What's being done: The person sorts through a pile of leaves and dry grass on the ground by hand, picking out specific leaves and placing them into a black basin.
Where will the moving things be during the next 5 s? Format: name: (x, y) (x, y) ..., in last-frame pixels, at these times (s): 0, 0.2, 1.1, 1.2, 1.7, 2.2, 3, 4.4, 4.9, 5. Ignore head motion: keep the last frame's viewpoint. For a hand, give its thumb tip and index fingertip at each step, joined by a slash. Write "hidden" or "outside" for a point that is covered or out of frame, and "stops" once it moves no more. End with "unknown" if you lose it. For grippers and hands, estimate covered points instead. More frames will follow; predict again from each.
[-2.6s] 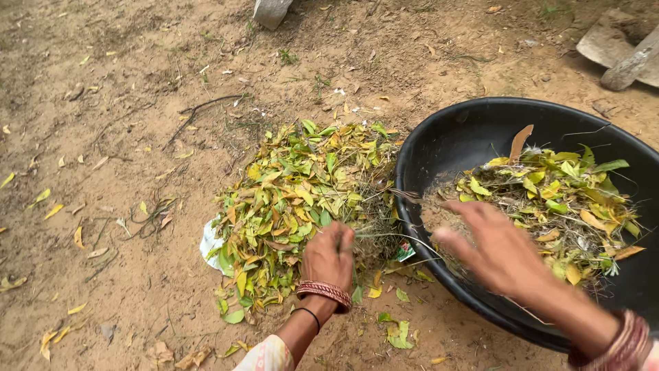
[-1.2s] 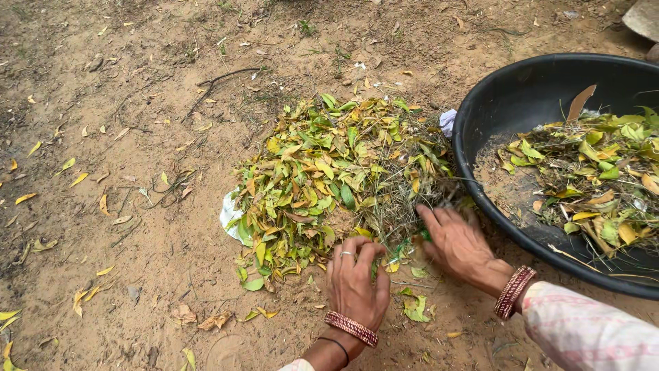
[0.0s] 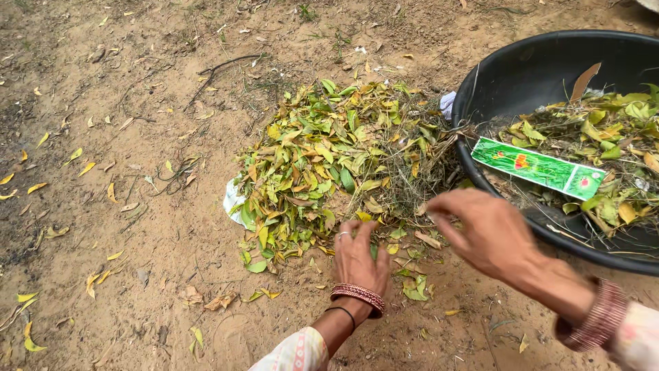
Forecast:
handful of leaves and dry grass: hidden hidden hidden hidden (427, 248) (408, 262) (411, 230) hidden hidden hidden
left hand: (379, 249)/(373, 224) (364, 261)/(353, 229) (321, 269)/(321, 254) (333, 278)/(320, 249) (349, 250)/(356, 247) (373, 279)/(350, 229) (404, 242)/(403, 234) (381, 325)/(401, 294) (372, 287)/(376, 280) (366, 279)/(378, 274)
right hand: (438, 219)/(434, 208) (417, 239)/(414, 209) (418, 257)/(409, 233) (420, 253)/(415, 225) (436, 240)/(440, 206) (421, 292)/(433, 240) (418, 248)/(408, 227) (394, 279)/(378, 258) (395, 281)/(386, 270) (401, 251)/(388, 243)

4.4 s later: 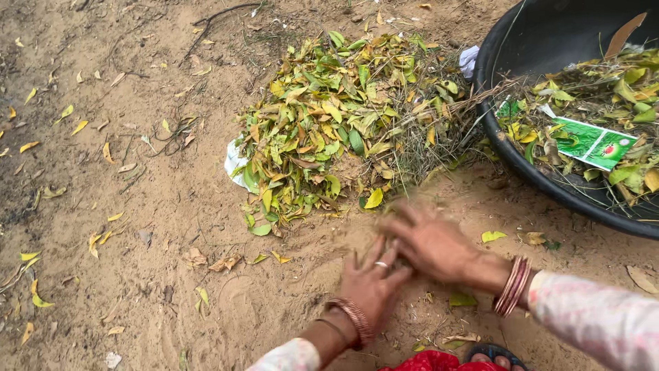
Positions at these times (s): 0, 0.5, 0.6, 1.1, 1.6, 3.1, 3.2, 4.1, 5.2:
handful of green and yellow leaves: hidden hidden hidden hidden hidden hidden hidden (348, 233) (383, 234)
left hand: (386, 296)/(407, 266) (377, 258)/(382, 252) (371, 251)/(384, 246) (415, 290)/(417, 255) (430, 269)/(433, 235) (405, 274)/(416, 250) (378, 246)/(388, 234) (329, 234)/(318, 213) (378, 259)/(384, 243)
right hand: (400, 250)/(383, 229) (402, 253)/(392, 242) (408, 222)/(394, 215) (436, 320)/(413, 274) (461, 253)/(468, 213) (438, 211)/(440, 176) (421, 216)/(425, 179) (354, 275)/(340, 252) (400, 257)/(397, 234)

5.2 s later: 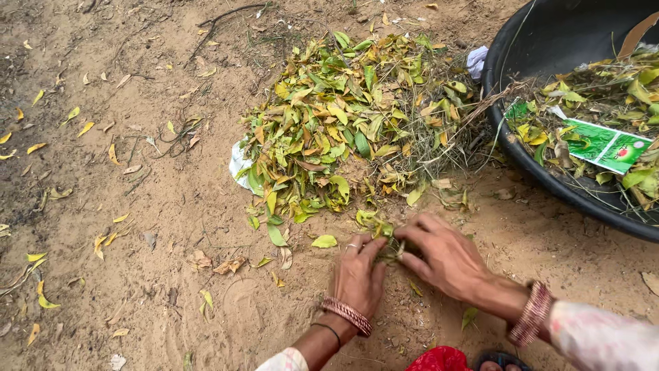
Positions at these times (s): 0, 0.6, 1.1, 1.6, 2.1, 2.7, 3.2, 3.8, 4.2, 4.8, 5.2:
handful of green and yellow leaves: (385, 235) (374, 230) (389, 248) (441, 179) hidden hidden hidden hidden hidden hidden hidden
handful of green and yellow leaves: hidden hidden hidden hidden hidden hidden hidden (379, 215) (389, 221) (389, 218) (391, 230)
left hand: (379, 260)/(386, 243) (357, 233)/(338, 206) (391, 292)/(361, 220) (422, 187)/(431, 167) (434, 159)/(445, 129) (324, 238)/(314, 219) (399, 261)/(415, 243) (373, 249)/(372, 226) (369, 227)/(379, 212) (374, 228)/(386, 197) (393, 251)/(372, 213)
right hand: (402, 258)/(399, 235) (411, 222)/(394, 196) (416, 285)/(406, 214) (453, 194)/(441, 171) (592, 164)/(612, 122) (393, 268)/(381, 235) (461, 229)/(460, 201) (404, 242)/(391, 227) (426, 232)/(409, 197) (428, 223)/(405, 205) (405, 272)/(397, 209)

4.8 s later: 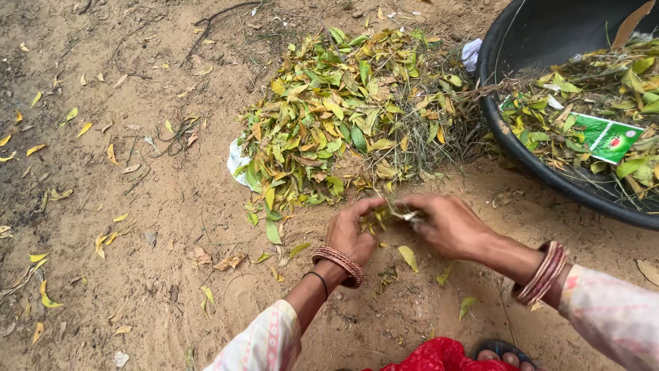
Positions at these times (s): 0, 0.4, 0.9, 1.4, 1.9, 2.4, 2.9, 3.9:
handful of green and yellow leaves: (386, 215) (389, 227) (404, 249) (390, 229) (410, 200) (547, 119) hidden hidden
left hand: (371, 226)/(382, 195) (391, 249)/(370, 211) (392, 284)/(382, 234) (384, 250)/(374, 226) (400, 209)/(398, 195) (468, 148)/(494, 125) (353, 201)/(361, 201) (425, 308)/(433, 273)
right hand: (425, 220)/(402, 202) (402, 269)/(394, 207) (419, 267)/(410, 221) (399, 258)/(391, 210) (417, 212)/(407, 198) (589, 131)/(615, 75) (402, 265)/(373, 252) (459, 324)/(444, 293)

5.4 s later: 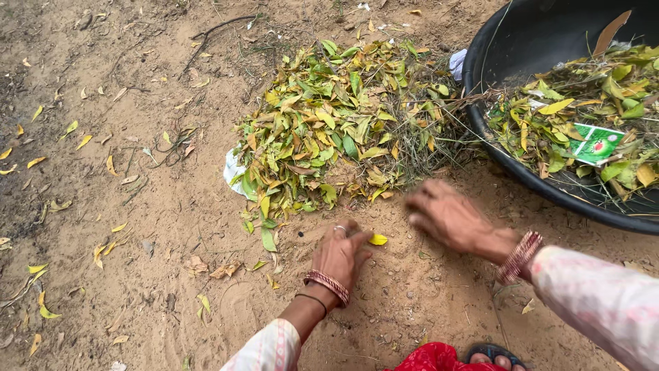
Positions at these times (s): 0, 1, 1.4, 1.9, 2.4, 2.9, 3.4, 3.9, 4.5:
small pinch of yellow leaves: (377, 240) (388, 241) (395, 214) (523, 99) hidden hidden hidden hidden hidden
left hand: (366, 250)/(369, 235) (375, 241)/(379, 238) (388, 218)/(390, 214) (452, 180)/(459, 154) (362, 238)/(375, 236) (340, 224)/(353, 222) (293, 253)/(284, 238) (390, 291)/(408, 275) (357, 229)/(362, 206)
right hand: (409, 218)/(406, 202) (441, 213)/(433, 211) (432, 211)/(425, 211) (511, 169)/(488, 159) (452, 226)/(445, 215) (419, 249)/(396, 218) (389, 239)/(358, 227) (408, 224)/(396, 190) (393, 257)/(375, 230)

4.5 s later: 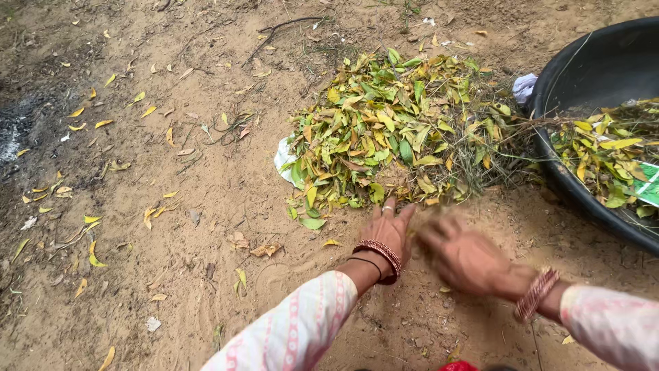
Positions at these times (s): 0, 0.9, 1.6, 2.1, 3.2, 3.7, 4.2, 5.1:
handful of dry grass and leaf scraps: hidden (416, 201) (415, 188) (419, 193) (421, 207) (431, 211) (611, 111) hidden
left hand: (403, 229)/(410, 208) (394, 232)/(401, 208) (398, 225)/(411, 186) (392, 215)/(396, 195) (395, 224)/(399, 199) (417, 218)/(425, 198) (572, 150)/(588, 71) (418, 280)/(426, 260)
right hand: (436, 263)/(420, 234) (439, 212)/(445, 184) (419, 240)/(416, 220) (413, 247)/(406, 220) (451, 210)/(441, 180) (442, 220)/(433, 203) (590, 140)/(648, 102) (440, 261)/(440, 231)

